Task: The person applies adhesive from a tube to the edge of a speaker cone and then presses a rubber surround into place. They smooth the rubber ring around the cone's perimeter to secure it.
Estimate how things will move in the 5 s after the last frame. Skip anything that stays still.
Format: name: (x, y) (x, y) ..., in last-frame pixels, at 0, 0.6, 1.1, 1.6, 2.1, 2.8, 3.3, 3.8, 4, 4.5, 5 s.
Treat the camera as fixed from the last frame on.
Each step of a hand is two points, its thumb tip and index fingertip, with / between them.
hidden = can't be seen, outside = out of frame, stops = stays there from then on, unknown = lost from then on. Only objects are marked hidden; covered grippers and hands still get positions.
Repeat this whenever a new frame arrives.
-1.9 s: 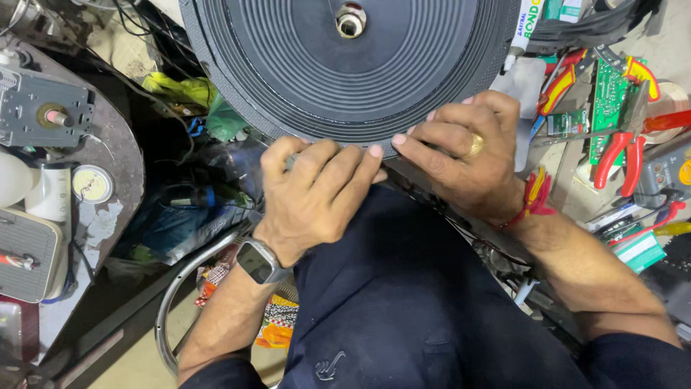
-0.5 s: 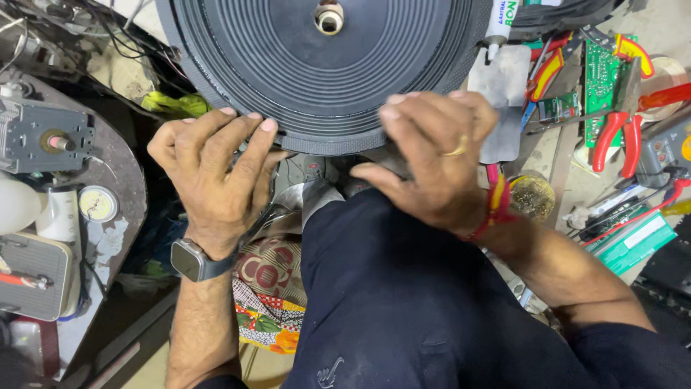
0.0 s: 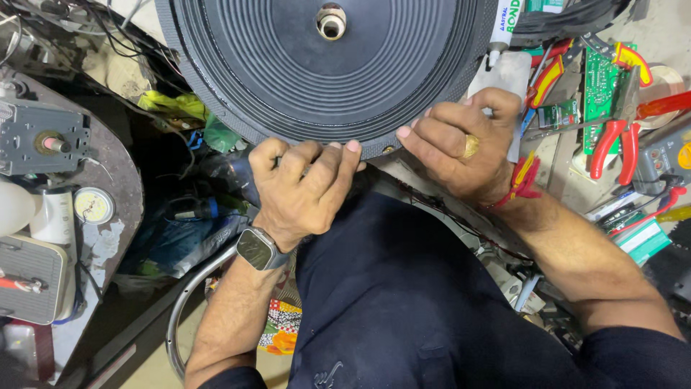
large black speaker: (330, 26) (337, 25) (335, 30) (326, 16) (319, 19) (301, 8) (302, 6) outside outside (280, 10) (289, 17)
left hand: (353, 157)/(352, 142) (329, 160)/(318, 137) (319, 158)/(324, 144) (317, 152)/(318, 136) (307, 166)/(310, 151) (244, 46)/(228, 16) (248, 53)/(236, 24) outside outside outside outside
right hand: (410, 135)/(400, 130) (407, 141)/(411, 124) (381, 153)/(369, 145) (422, 116)/(405, 110) (404, 137)/(405, 124) (376, 18)/outside (370, 21)/outside outside outside (426, 15)/(387, 4) outside

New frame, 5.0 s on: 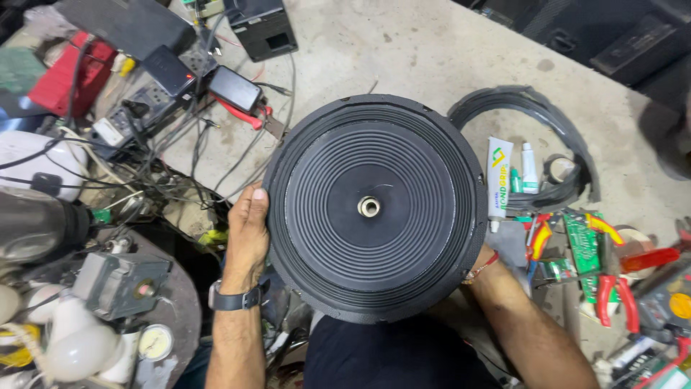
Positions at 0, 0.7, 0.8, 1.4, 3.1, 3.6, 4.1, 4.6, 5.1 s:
large black speaker: (373, 206) (460, 137) (489, 127) outside (380, 27) (388, 33) (394, 38) stops
left hand: (262, 189)/(278, 180) (271, 95)/(294, 93) (319, 91)/(338, 90) (302, 78)/(324, 77) (325, 52)/(309, 58) (329, 59)/(318, 60) (328, 54)/(315, 57) (343, 59)/(337, 56) (489, 132)/(478, 117)
right hand: (435, 192)/(411, 188) (478, 161)/(444, 155) (516, 145)/(478, 135) outside outside unknown

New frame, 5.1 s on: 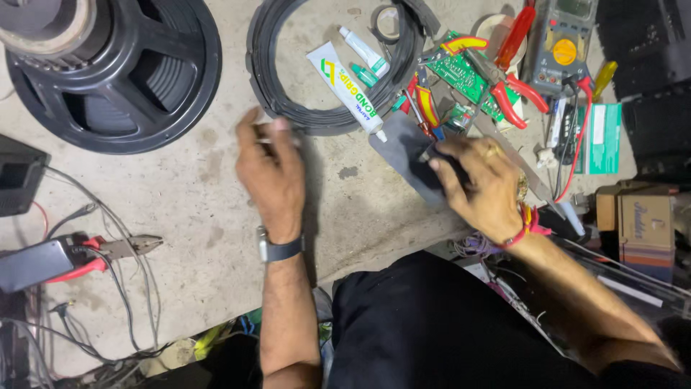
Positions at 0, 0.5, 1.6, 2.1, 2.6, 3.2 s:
bundle of black rubber surround rings: (335, 56) (331, 52) outside (418, 50) (403, 81) (403, 81)
white Bondgrip adhesive tube: (345, 89) (313, 89) (344, 122) (387, 108) stops
left hand: (274, 126)/(254, 115) (342, 110)/(280, 89) (360, 145)/(313, 118) (337, 149)/(306, 135) (340, 218)/(327, 204) (328, 223)/(319, 212)
right hand: (435, 162)/(439, 152) (414, 70)/(389, 57) (622, 20)/(629, 18) (471, 109)/(486, 67) (485, 179)/(484, 176) (454, 159)/(462, 106)

